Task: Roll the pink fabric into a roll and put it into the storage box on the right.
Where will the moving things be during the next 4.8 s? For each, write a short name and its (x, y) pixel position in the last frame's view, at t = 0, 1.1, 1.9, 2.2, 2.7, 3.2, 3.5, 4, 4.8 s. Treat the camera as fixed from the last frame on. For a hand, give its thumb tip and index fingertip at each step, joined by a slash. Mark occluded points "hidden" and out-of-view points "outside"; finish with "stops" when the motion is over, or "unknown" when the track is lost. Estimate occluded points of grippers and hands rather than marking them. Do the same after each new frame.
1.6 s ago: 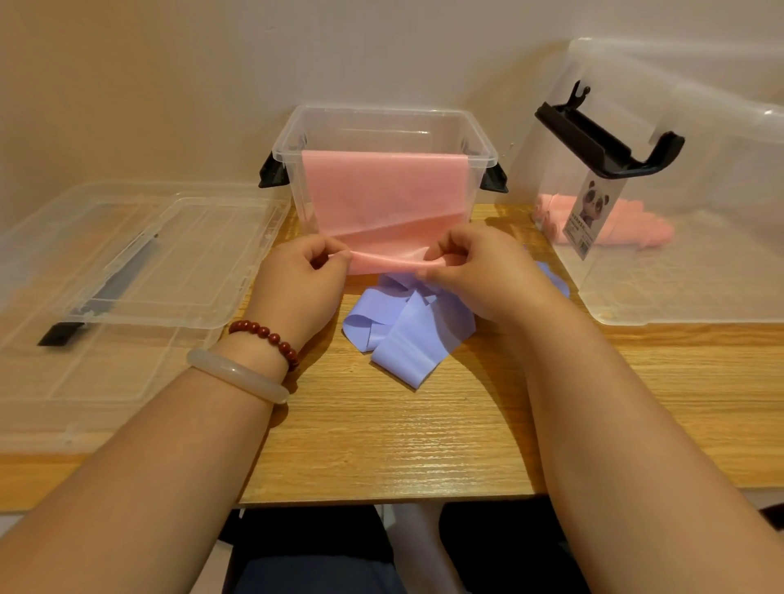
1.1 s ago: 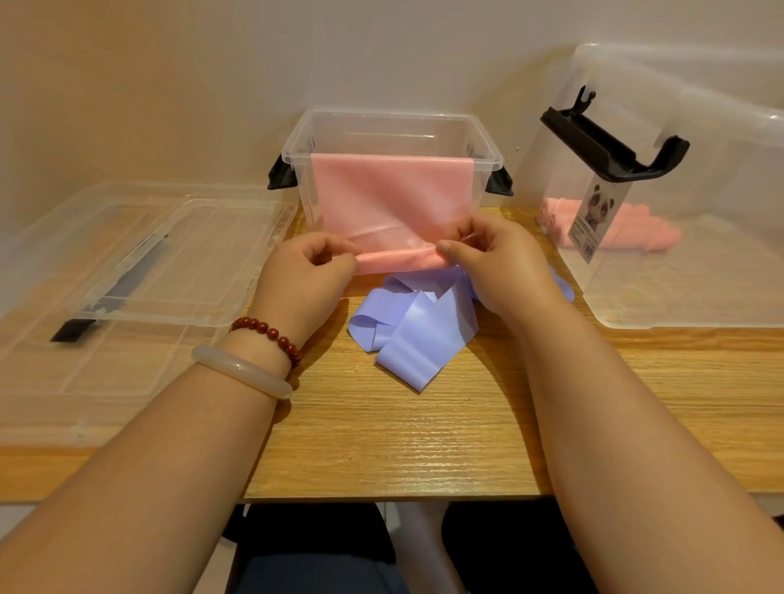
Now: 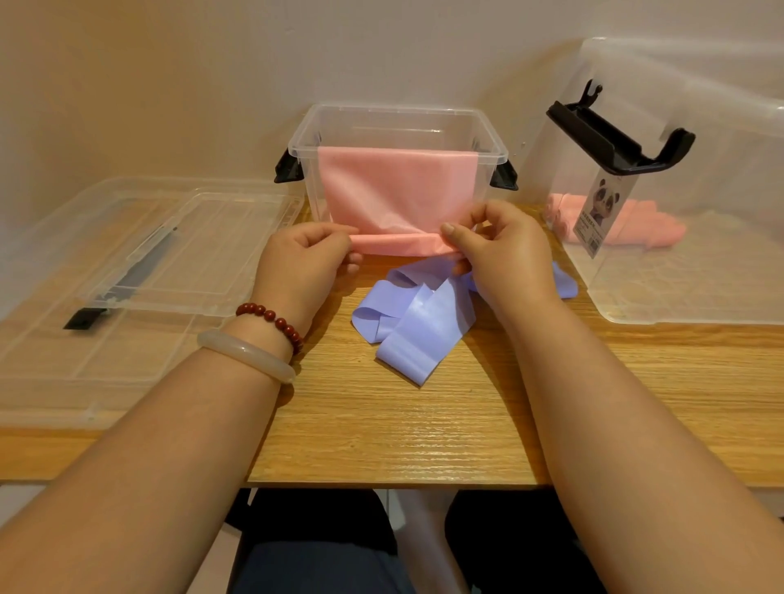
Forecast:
pink fabric strip: (398, 211) (400, 206) (402, 205) (401, 206) (402, 201) (403, 202) (404, 195) stops
left hand: (340, 244)/(360, 233) (337, 238)/(353, 229) (346, 223)/(355, 231) (343, 221)/(345, 219) (342, 218)/(347, 225) (339, 223)/(345, 216) (334, 218)/(342, 222) (340, 226)/(344, 213) (337, 228)/(343, 210)
right hand: (444, 221)/(457, 234) (443, 224)/(445, 228) (449, 220)/(448, 226) (456, 214)/(461, 214) (461, 210)/(456, 214) (463, 211)/(460, 213) (460, 211)/(456, 214) (456, 219)/(459, 215) (453, 219)/(460, 207)

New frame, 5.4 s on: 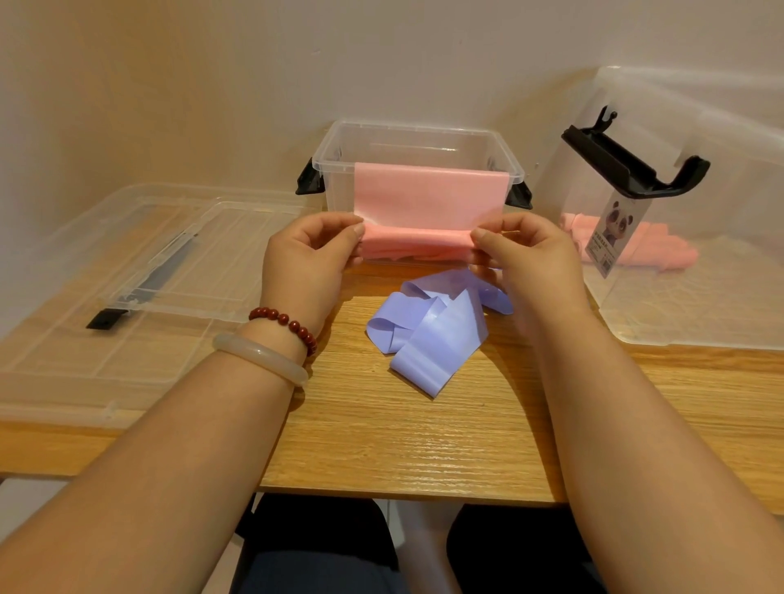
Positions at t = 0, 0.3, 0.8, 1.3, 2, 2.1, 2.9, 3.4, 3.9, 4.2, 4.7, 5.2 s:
left hand: (357, 227)/(360, 219) (356, 223)/(363, 218) (366, 226)/(364, 210) (356, 225)/(356, 218) (362, 229)/(362, 222) (362, 229)/(366, 218) (366, 226)/(366, 214) (367, 224)/(372, 213) (368, 221)/(371, 203) (367, 223)/(373, 211) (373, 226)/(374, 207) (375, 230)/(379, 214)
right hand: (472, 233)/(478, 225) (481, 223)/(477, 222) (471, 229)/(480, 219) (480, 225)/(485, 220) (477, 225)/(484, 222) (465, 227)/(475, 217) (473, 219)/(479, 214) (480, 219)/(491, 218) (475, 220)/(478, 223) (478, 216)/(482, 225) (481, 232)/(481, 214) (491, 218)/(488, 221)

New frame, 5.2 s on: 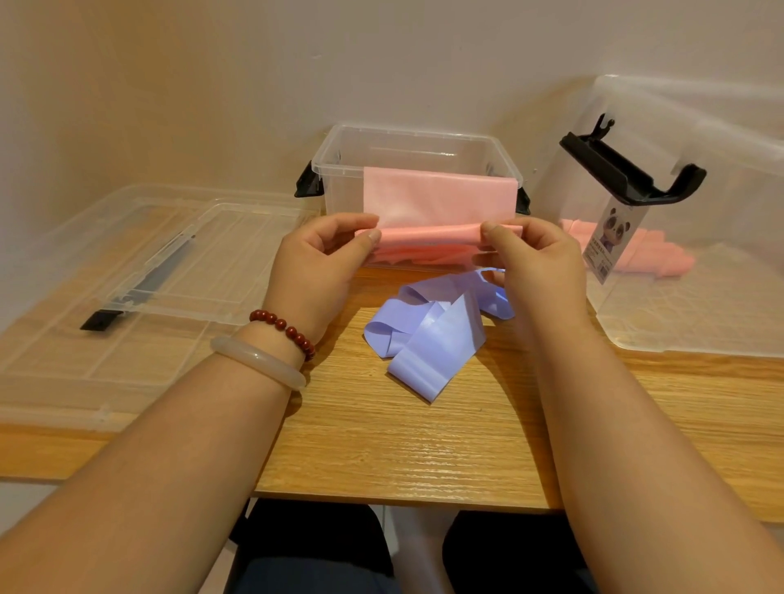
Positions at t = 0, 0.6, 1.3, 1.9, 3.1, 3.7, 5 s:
left hand: (374, 233)/(377, 217) (365, 224)/(375, 217) (373, 231)/(381, 217) (362, 229)/(367, 213) (366, 230)/(366, 217) (363, 227)/(370, 218) (368, 225)/(364, 201)
right hand: (489, 223)/(486, 226) (489, 222)/(494, 229) (495, 237)/(499, 243) (475, 233)/(477, 227) (484, 232)/(491, 220) (483, 219)/(482, 223) (480, 224)/(481, 214)

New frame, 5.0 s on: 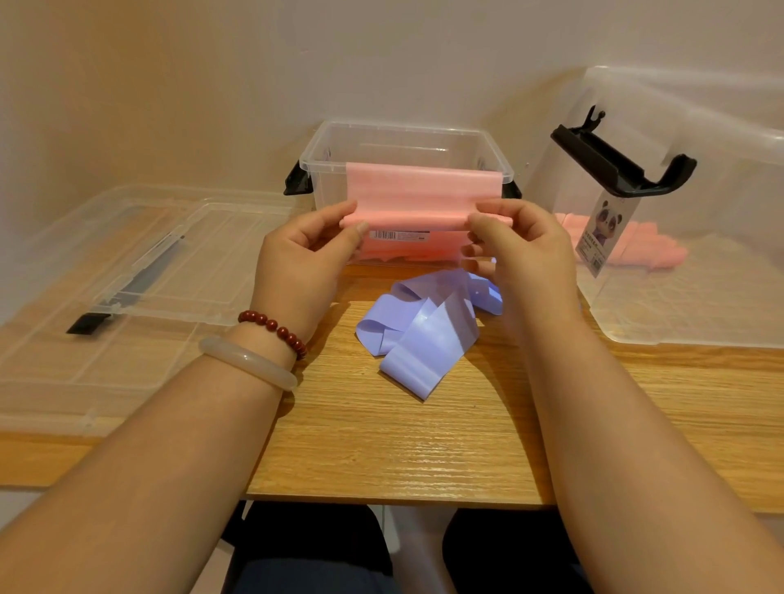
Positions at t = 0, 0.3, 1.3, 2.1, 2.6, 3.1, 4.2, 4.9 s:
left hand: (357, 222)/(353, 198) (347, 216)/(355, 205) (349, 220)/(356, 209) (343, 214)/(356, 212) (344, 214)/(350, 206) (342, 215)/(351, 208) (347, 221)/(348, 195) (358, 211)/(373, 198)
right hand: (471, 219)/(472, 208) (474, 208)/(475, 208) (474, 211)/(476, 215) (476, 209)/(474, 217) (474, 205)/(476, 214) (480, 207)/(478, 218) (491, 211)/(482, 195) (497, 212)/(489, 190)

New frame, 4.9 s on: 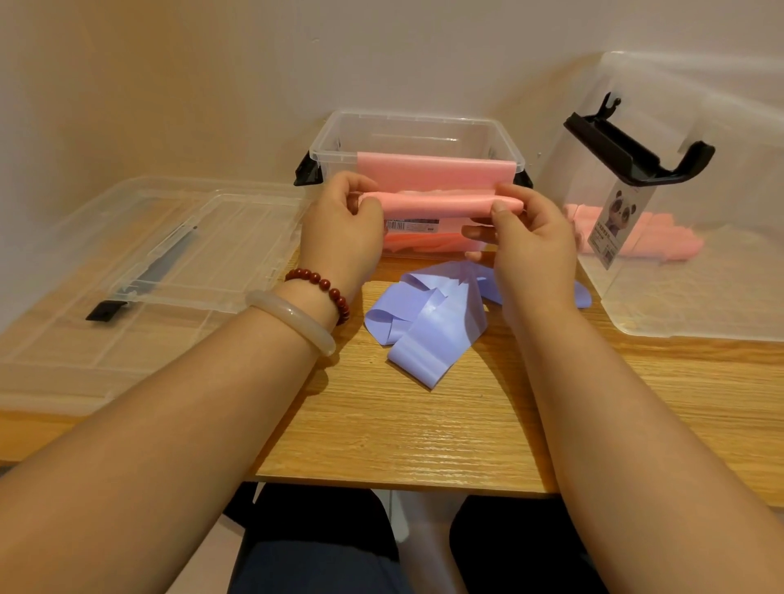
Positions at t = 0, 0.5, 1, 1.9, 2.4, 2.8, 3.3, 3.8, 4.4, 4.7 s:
left hand: (367, 200)/(382, 187) (365, 204)/(380, 194) (371, 220)/(377, 206) (368, 212)/(374, 200) (372, 206)/(372, 186) (370, 207)/(364, 179) (359, 202)/(347, 168) (366, 199)/(370, 185) (364, 203)/(370, 194) (360, 196)/(366, 199)
right hand: (507, 202)/(499, 179) (496, 198)/(492, 200) (494, 196)/(500, 195) (492, 202)/(496, 201) (485, 199)/(489, 193) (486, 199)/(497, 179) (491, 208)/(495, 182) (500, 200)/(496, 193) (498, 186)/(496, 191) (489, 203)/(495, 190)

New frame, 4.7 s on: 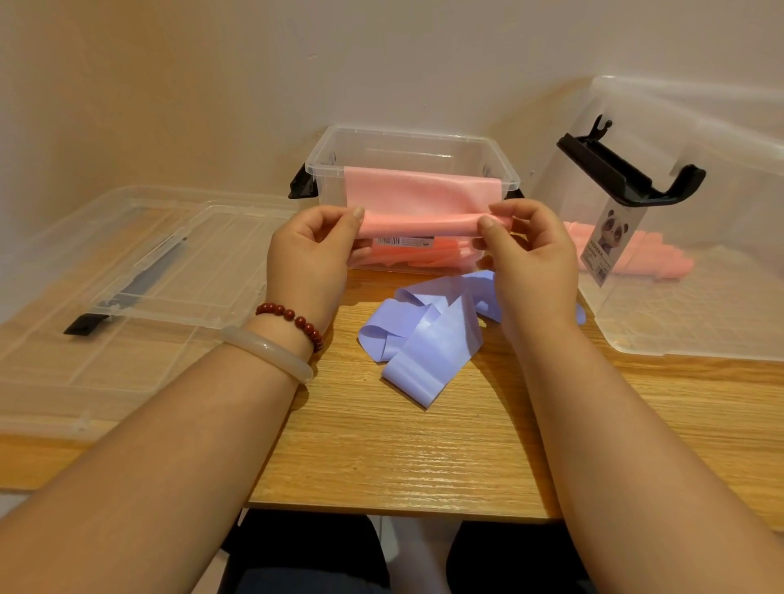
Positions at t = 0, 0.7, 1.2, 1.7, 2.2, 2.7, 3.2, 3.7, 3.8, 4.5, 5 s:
left hand: (355, 210)/(362, 214) (351, 221)/(358, 215) (363, 218)/(373, 205) (351, 212)/(358, 193) (352, 207)/(362, 200) (358, 212)/(365, 197) (360, 214)/(369, 204) (360, 214)/(362, 194) (356, 215)/(361, 195) (360, 216)/(364, 200) (368, 220)/(369, 206)
right hand: (485, 220)/(491, 207) (478, 220)/(480, 207) (493, 213)/(494, 207) (490, 206)/(485, 218) (475, 219)/(481, 204) (483, 210)/(489, 214) stops

